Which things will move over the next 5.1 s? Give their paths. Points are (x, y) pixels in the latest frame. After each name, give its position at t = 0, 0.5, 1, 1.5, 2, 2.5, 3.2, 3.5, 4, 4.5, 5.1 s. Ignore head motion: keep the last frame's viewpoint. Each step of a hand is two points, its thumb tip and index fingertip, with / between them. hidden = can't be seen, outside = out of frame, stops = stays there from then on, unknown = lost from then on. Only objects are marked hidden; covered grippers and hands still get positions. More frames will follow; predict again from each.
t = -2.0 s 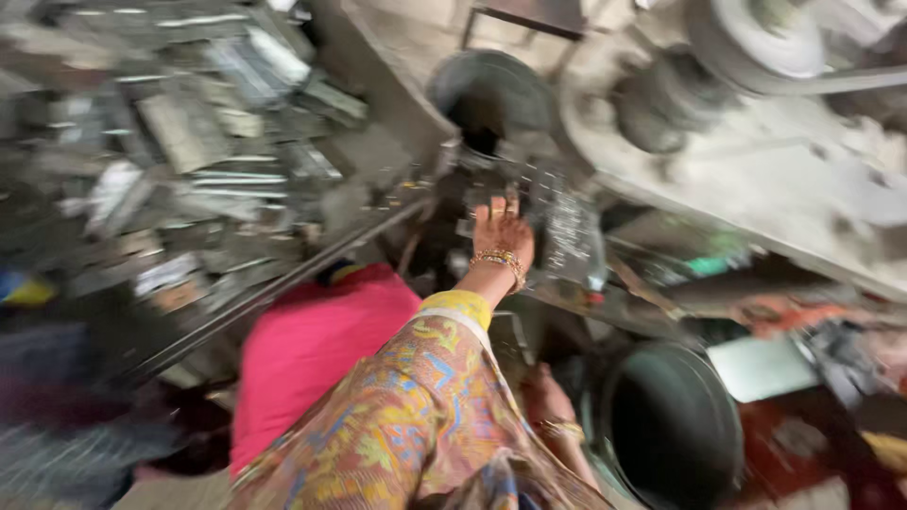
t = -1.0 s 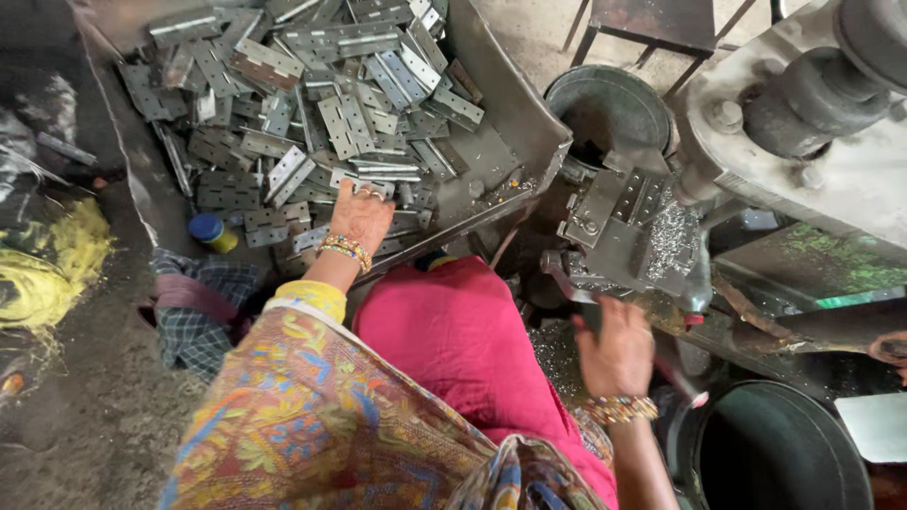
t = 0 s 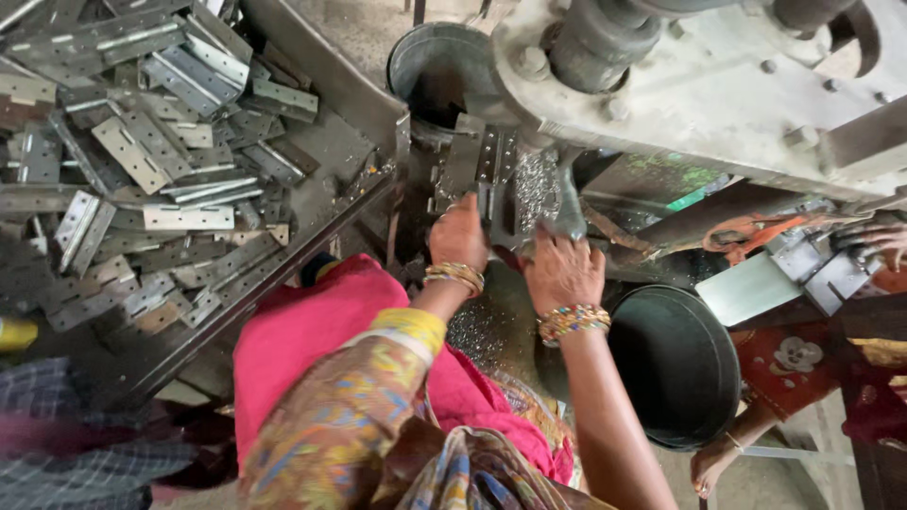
bent metal lever handle: (513, 264) (518, 300) (516, 307) (492, 309) (496, 302) (503, 299) (519, 295) (520, 298) (494, 312) (503, 303) (512, 320)
steel hinge: (496, 156) (496, 156) (501, 134) (491, 137) (492, 121) hidden hidden hidden hidden hidden hidden
steel hinge: (483, 205) (489, 204) (496, 188) (488, 185) (489, 169) (493, 158) (506, 239) (498, 210) (484, 206) (495, 183) (490, 172)
left hand: (470, 221)/(471, 205) (485, 236)/(479, 236) (490, 227)/(484, 225) (489, 228)/(484, 222) (483, 213)/(481, 201) (487, 207)/(487, 182) (487, 255)/(494, 245) (503, 238)/(497, 230) (488, 240)/(480, 238) (493, 219)/(486, 211) (493, 216)/(485, 208)
right hand: (529, 260)/(544, 228) (533, 327)/(546, 319) (533, 340)/(547, 326) (505, 354)/(518, 346) (506, 352)/(517, 345) (519, 346)/(536, 342) (538, 314)/(544, 302) (542, 318)/(545, 304) (508, 359)/(517, 338) (511, 351)/(521, 345) (526, 353)/(539, 344)

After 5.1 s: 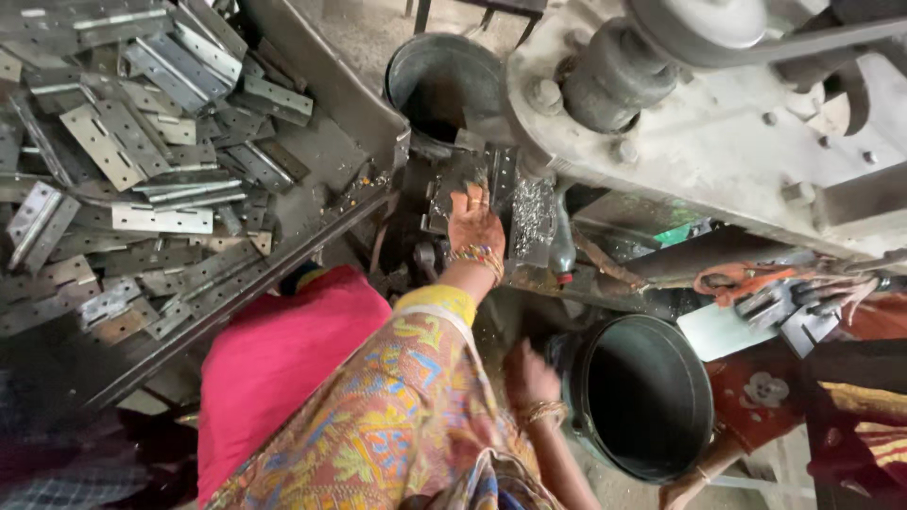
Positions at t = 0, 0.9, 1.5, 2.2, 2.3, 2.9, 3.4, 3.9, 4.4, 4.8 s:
bent metal lever handle: (499, 326) (502, 289) (511, 314) (495, 312) (494, 313) (500, 326) (491, 328) (481, 321) (500, 301) (507, 301)
steel hinge: (493, 178) (494, 167) (494, 167) (494, 167) (494, 167) (501, 157) (498, 154) (499, 144) hidden hidden
steel hinge: hidden (186, 122) (431, 281) (477, 231) (477, 232) (487, 217) (489, 199) (492, 183) (488, 252) (483, 228)
left hand: (489, 222)/(481, 213) (224, 152)/(213, 146) (424, 287)/(423, 275) (472, 248)/(466, 231) (474, 268)/(462, 253) (480, 244)/(472, 232) (481, 228)/(475, 209) (489, 220)/(482, 202) (484, 264)/(488, 254) (492, 255)/(491, 240)
right hand: (511, 360)/(523, 352) (513, 323)/(527, 300) (433, 309)/(445, 266) (506, 351)/(523, 323) (508, 353)/(521, 338) (516, 368)/(531, 347) (505, 366)/(520, 357) (494, 359)/(508, 356) (518, 324)/(527, 322) (512, 323)/(531, 320)

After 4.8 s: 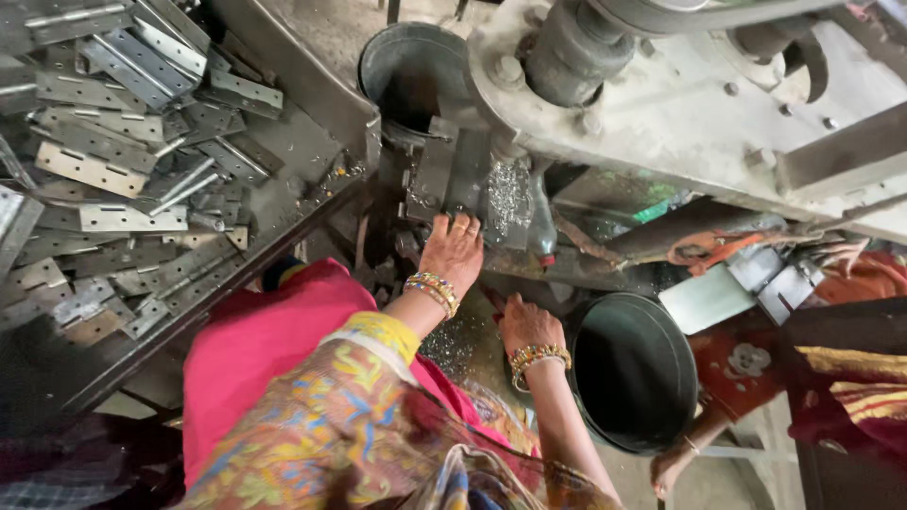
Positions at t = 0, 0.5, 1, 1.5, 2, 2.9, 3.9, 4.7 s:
bent metal lever handle: (492, 295) (489, 296) (496, 295) (486, 315) (472, 319) (476, 318) (497, 332) (472, 296)
steel hinge: (465, 224) (469, 221) (470, 202) (466, 205) (462, 201) (461, 191) (472, 171) (472, 171)
steel hinge: (245, 93) (245, 93) (245, 93) (245, 93) (245, 93) (245, 93) (237, 72) (435, 250)
left hand: (475, 250)/(474, 235) (463, 250)/(459, 241) (471, 238)/(460, 225) (467, 242)/(456, 229) (471, 235)/(464, 210) (460, 220)/(456, 199) (289, 116)/(284, 106) (436, 263)/(433, 236)
right hand: (498, 317)/(517, 313) (495, 320)/(514, 314) (506, 320)/(523, 315) (497, 341)/(503, 339) (478, 359)/(492, 357) (485, 352)/(500, 352) (498, 362)/(514, 354) (479, 300)/(495, 261)

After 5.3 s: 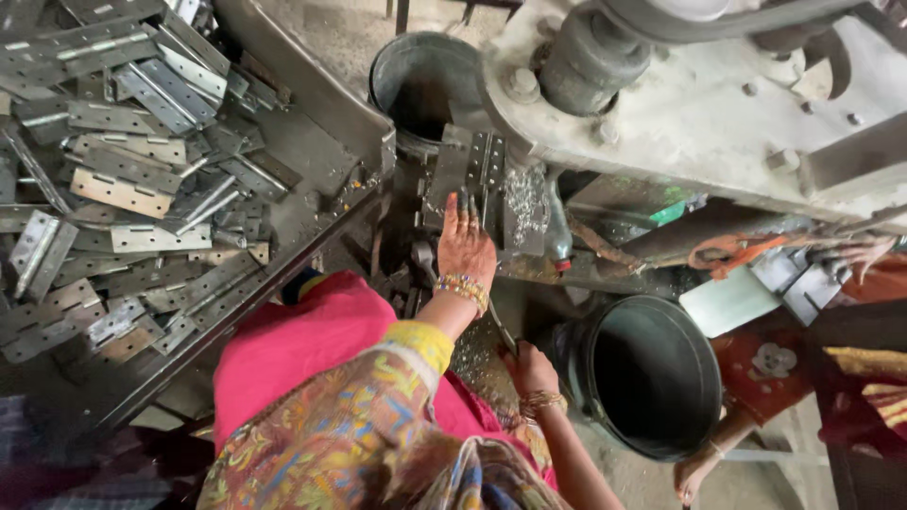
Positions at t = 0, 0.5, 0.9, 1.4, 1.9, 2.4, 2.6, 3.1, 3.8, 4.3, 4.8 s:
bent metal lever handle: (497, 322) (485, 307) (486, 311) (494, 317) (493, 317) (499, 322) (497, 310) (490, 328) (492, 320) stops
steel hinge: (479, 211) (474, 203) (480, 199) (479, 191) (476, 193) (485, 218) (475, 234) (479, 224) (482, 205) (477, 188) (479, 174)
left hand: (482, 234)/(477, 206) (471, 237)/(462, 211) (480, 225)/(474, 200) (480, 226)/(478, 205) (483, 242)/(469, 209) (498, 240)/(491, 241) (467, 266)/(460, 249) (471, 249)/(465, 239) (479, 234)/(474, 213) (473, 228)/(474, 199) (401, 239)/(391, 217)
right hand: (502, 345)/(518, 346) (490, 344)/(503, 354) (490, 347)/(507, 357) (498, 362)/(516, 369) (505, 352)/(527, 352) (501, 344)/(521, 343) (506, 344)/(524, 332) (498, 364)/(514, 368) (494, 368)/(503, 367) (502, 363)/(517, 369) (507, 369)/(524, 362)

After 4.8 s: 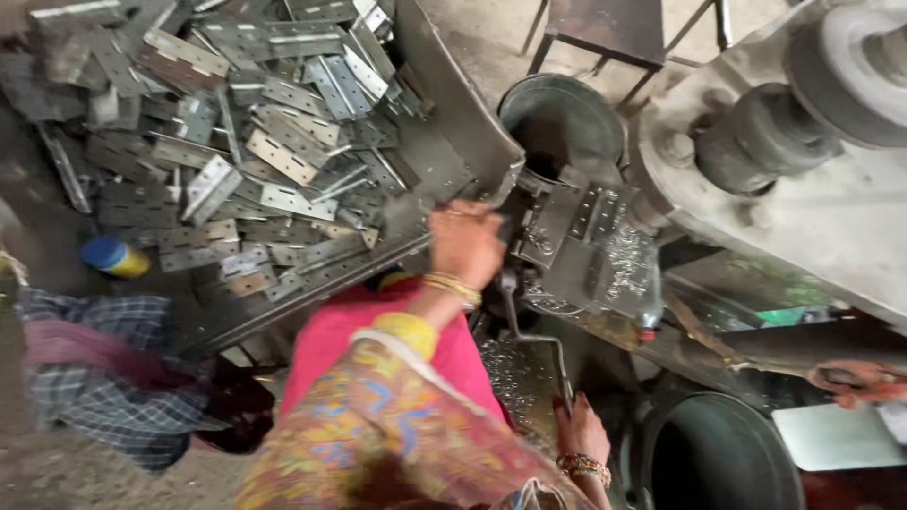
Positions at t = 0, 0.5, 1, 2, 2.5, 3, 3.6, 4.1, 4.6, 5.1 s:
bent metal lever handle: (558, 353) (558, 349) (554, 341) (600, 313) (554, 349) (548, 348) (546, 347) (546, 349) (561, 350) (566, 350)
steel hinge: (595, 214) (595, 214) (595, 214) (595, 214) (595, 214) (596, 198) (601, 172) (601, 168) hidden hidden
steel hinge: (385, 169) (377, 150) (368, 131) (585, 249) (578, 245) (573, 245) (583, 213) (585, 204) (606, 238) (569, 245)
left hand: (496, 245)/(492, 222) (392, 176)/(383, 173) (394, 166)/(389, 160) (572, 284)/(581, 262) (566, 258)/(566, 233) (560, 271)/(571, 240) (569, 248)/(571, 225) (573, 244)/(577, 221) (603, 265)/(599, 257) (560, 281)/(552, 272)
right hand: (558, 401)/(576, 400) (554, 396)/(569, 404) (549, 390)/(562, 395) (618, 332)/(642, 306) (548, 389)/(562, 389) (546, 396)/(556, 398) (540, 386)/(556, 394) (538, 390)/(551, 395) (555, 370)/(575, 377) (566, 373)/(589, 371)

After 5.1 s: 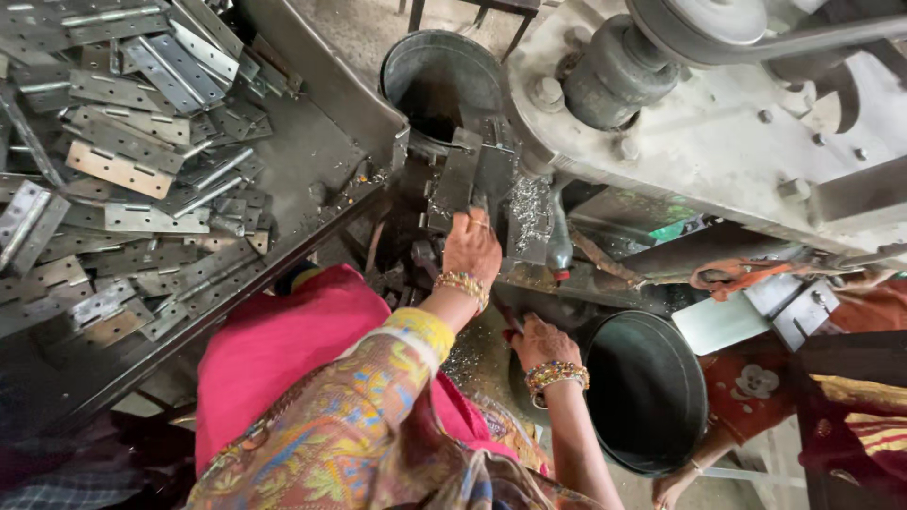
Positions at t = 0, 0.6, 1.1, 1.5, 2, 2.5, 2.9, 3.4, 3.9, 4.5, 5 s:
bent metal lever handle: (503, 312) (491, 314) (495, 314) (502, 315) (499, 310) (502, 315) (490, 309) (500, 304) (484, 307) (499, 315) (486, 314)
steel hinge: (482, 210) (485, 209) (488, 188) (497, 175) (502, 163) (502, 163) (502, 163) (502, 163) (501, 142) (502, 139) hidden
bluish steel hinge: (173, 74) (173, 74) (173, 74) (173, 74) (173, 74) (201, 132) (426, 216) (489, 201) (486, 199) (490, 190) (492, 166)
left hand: (485, 246)/(477, 238) (482, 242)/(475, 228) (483, 228)/(478, 218) (490, 220)/(488, 195) (396, 202)/(388, 186) (246, 152)/(243, 148) (440, 243)/(428, 227) (487, 224)/(475, 205) (478, 228)/(475, 203) (483, 217)/(479, 197) (490, 200)/(488, 175)
right hand: (506, 333)/(528, 326) (487, 352)/(501, 353) (502, 356)/(519, 354) (506, 354)/(525, 361) (505, 361)/(519, 362) (502, 362)/(519, 368) (493, 354)/(507, 355) (501, 344)/(518, 336) (489, 345)/(499, 345) (499, 358)/(515, 360) (488, 353)/(500, 355)

